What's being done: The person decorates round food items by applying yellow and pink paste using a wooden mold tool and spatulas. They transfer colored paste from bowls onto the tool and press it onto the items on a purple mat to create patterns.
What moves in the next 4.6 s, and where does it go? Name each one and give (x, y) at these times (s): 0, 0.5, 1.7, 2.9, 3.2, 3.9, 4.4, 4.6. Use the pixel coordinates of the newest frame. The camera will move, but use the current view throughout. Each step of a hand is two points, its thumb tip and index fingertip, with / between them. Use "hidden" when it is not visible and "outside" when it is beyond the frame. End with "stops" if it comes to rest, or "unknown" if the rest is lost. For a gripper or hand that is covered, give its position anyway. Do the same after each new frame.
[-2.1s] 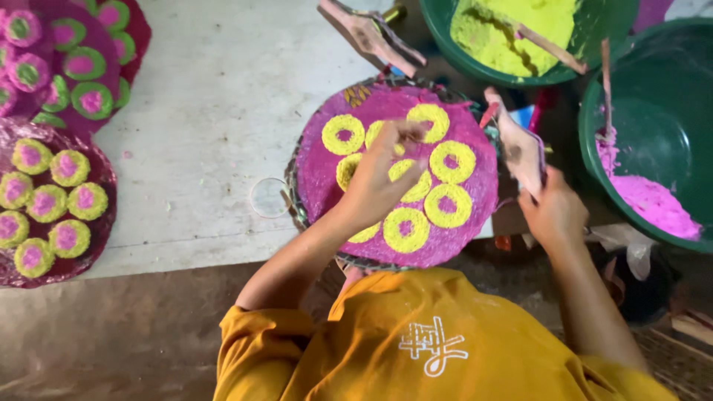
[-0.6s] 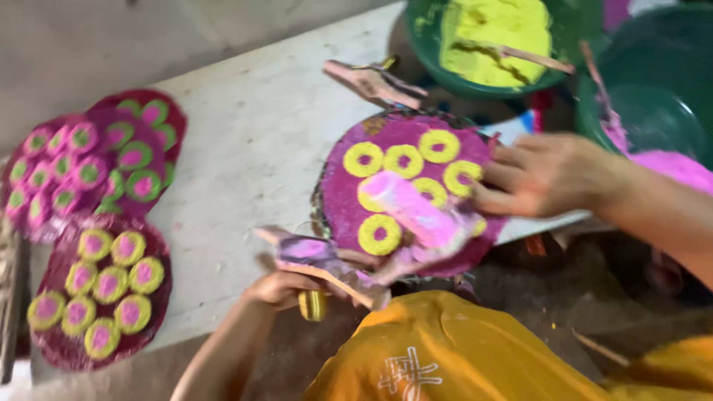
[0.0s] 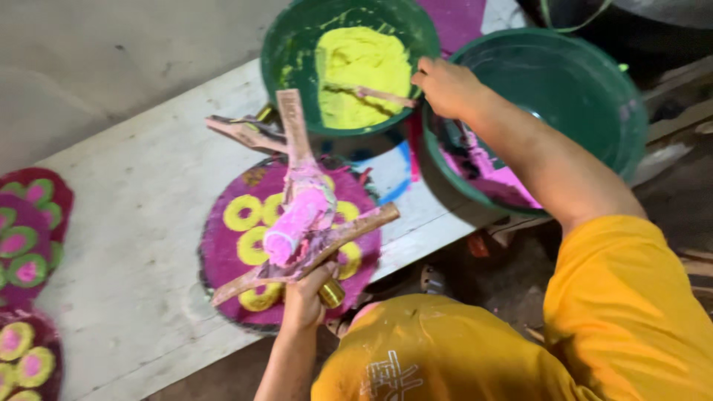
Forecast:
wooden dough press with pink paste: (301, 232) (397, 161) (328, 155) (200, 296) (184, 283) (187, 275) (138, 242) (149, 242)
wooden stick spatula with pink paste: (468, 136) (559, 145) (534, 126) (262, 278) (236, 251) (248, 271) (239, 274) (263, 217)
left hand: (330, 267)/(330, 248) (426, 184)/(421, 172) (362, 163)/(346, 156) (211, 298)/(182, 267) (200, 293)/(157, 254) (196, 278)/(148, 253) (170, 248)/(105, 239) (175, 242)/(133, 227)
right hand: (432, 95)/(421, 79) (574, 148)/(574, 146) (574, 146)/(541, 132) (240, 309)/(226, 299) (230, 295)/(215, 282) (226, 292)/(210, 281) (253, 281)/(237, 263) (277, 239)/(267, 222)

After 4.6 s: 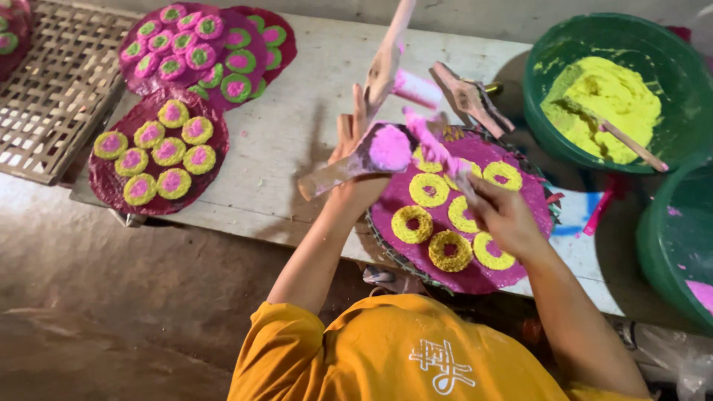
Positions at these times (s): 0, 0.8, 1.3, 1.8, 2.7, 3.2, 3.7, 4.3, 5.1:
wooden dough press with pink paste: (381, 131) (442, 173) (431, 246) (412, 241) (412, 218) (435, 221) (465, 239) (499, 219) (467, 195)
wooden stick spatula with pink paste: (462, 178) (674, 279) hidden hidden hidden hidden hidden hidden hidden
left hand: (395, 146)/(385, 113) (432, 211)/(440, 198) (427, 278)/(429, 258) (414, 281)/(429, 255) (331, 175)/(346, 173) (351, 174)/(367, 165) (395, 179)/(411, 182) (416, 157)/(437, 157) (389, 131)/(404, 138)
right hand: (461, 203)/(455, 184) (647, 249)/(680, 228) (503, 247)/(516, 196) (420, 244)/(412, 194) (456, 232)/(465, 274) (489, 243)/(465, 274) (514, 269)/(507, 308) (549, 249)/(525, 281) (518, 221)/(531, 261)

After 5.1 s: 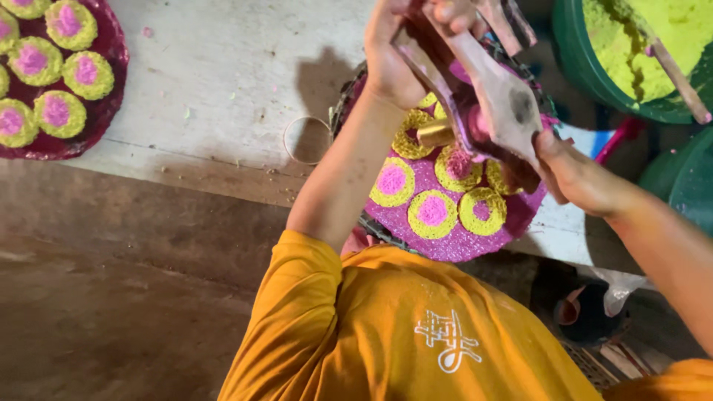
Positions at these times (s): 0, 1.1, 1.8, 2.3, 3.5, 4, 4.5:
wooden dough press with pink paste: (496, 109) (454, 20) (478, 39) (500, 63) (555, 69) (564, 139) (570, 139)
left hand: (403, 2)/(425, 17) outside outside outside outside (509, 46)/(517, 64) (519, 44)/(525, 66)
right hand: (544, 141)/(542, 184) (494, 41)/(497, 65) (526, 62)/(516, 106) (536, 83)/(532, 119) (582, 93)/(569, 121) (597, 164)/(585, 201) (596, 166)/(585, 180)

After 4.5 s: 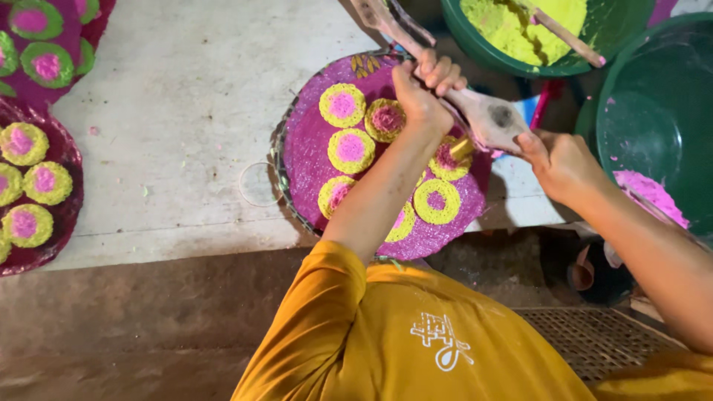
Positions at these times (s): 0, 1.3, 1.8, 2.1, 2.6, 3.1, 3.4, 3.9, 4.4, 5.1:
wooden dough press with pink paste: (488, 120) (549, 321) (663, 222) outside outside (628, 102) (593, 73) (592, 71) (492, 99) (383, 166)
wooden stick spatula with pink paste: (652, 209) (652, 209) (652, 209) (652, 209) (652, 209) (652, 209) (680, 217) (694, 171) (676, 177) (702, 196)
pink-red plastic spatula: (540, 106) (540, 106) (540, 106) (540, 106) (540, 106) (540, 106) (540, 106) (540, 106) (540, 106) (569, 82)
left hand: (411, 56)/(423, 72) (503, 162)/(533, 120) (508, 162)/(512, 142) (658, 207)/(671, 216) (695, 207)/(694, 196) (620, 152)/(621, 136) (601, 104)/(601, 98) (597, 107)/(596, 98) (515, 134)/(511, 119) (413, 191)/(411, 175)
right hand: (518, 136)/(521, 150) (661, 385)/(674, 300) outside outside outside outside (673, 203)/(654, 192) outside outside/(708, 183) (546, 107)/(580, 75)

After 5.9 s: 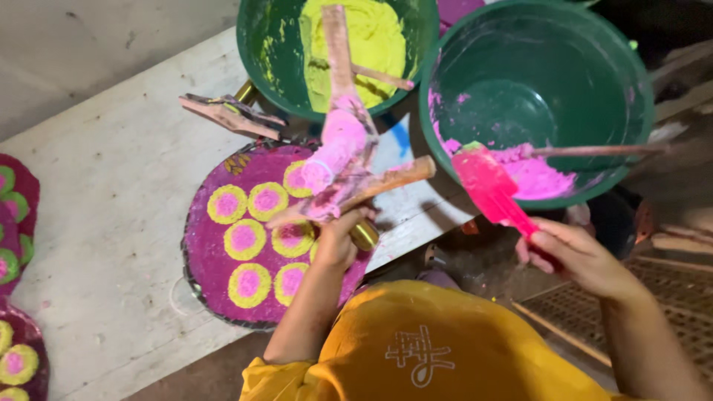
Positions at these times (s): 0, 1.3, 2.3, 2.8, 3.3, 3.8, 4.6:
wooden dough press with pink paste: (340, 173) (412, 113) (408, 104) (405, 99) (408, 98) (412, 100) (416, 100)
pink-red plastic spatula: (507, 206) (487, 42) (505, 42) (490, 46) (487, 72) (494, 55) (535, 96)
left hand: (363, 211)/(367, 200) (428, 144)/(425, 137) (426, 134)/(422, 131) (427, 128)/(424, 123) (430, 128)/(431, 114) (430, 128)/(429, 128) (432, 124)/(432, 124)
right hand: (532, 238)/(517, 248) (497, 50)/(481, 57) (519, 40)/(510, 40) (501, 40)/(498, 39) (501, 64)/(493, 62) (509, 61)/(498, 66) (552, 98)/(533, 107)

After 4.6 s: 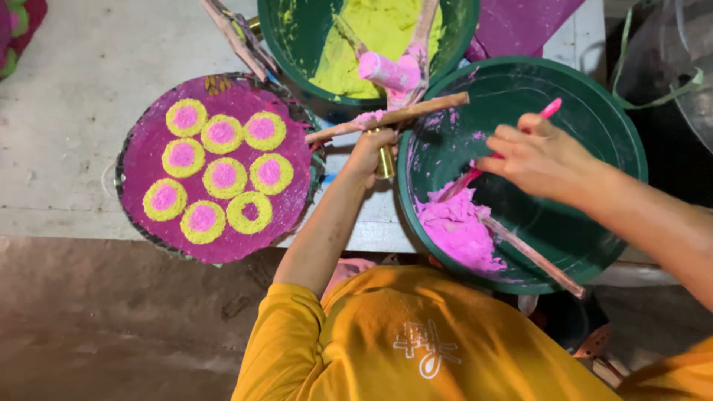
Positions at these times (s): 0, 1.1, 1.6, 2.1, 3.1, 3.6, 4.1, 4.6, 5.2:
wooden dough press with pink paste: (392, 100) (404, 90) (402, 97) (395, 96) (393, 106) (386, 112) (367, 115) (271, 150) (168, 141)
wooden stick spatula with pink paste: (524, 247) (524, 247) (587, 207) (559, 222) (547, 211) (483, 232) (524, 214) (299, 159) (150, 139)
pink-red plastic spatula: (494, 156) (608, 170) (565, 162) (565, 162) (565, 162) (565, 162) (565, 162) (565, 162) hidden
left hand: (395, 133)/(397, 132) (402, 130)/(404, 124) (403, 134)/(405, 128) (399, 135)/(401, 132) (398, 145)/(401, 143) (400, 147)/(399, 142) (385, 138)/(385, 129) (282, 163)/(277, 136) (163, 147)/(168, 133)
right hand: (500, 166)/(481, 166) (598, 183)/(579, 169) (612, 226)/(604, 210) (590, 261)/(563, 228) (581, 237)/(567, 214) (503, 260)/(495, 240) (572, 234)/(557, 216) (290, 175)/(283, 161) (169, 163)/(157, 150)

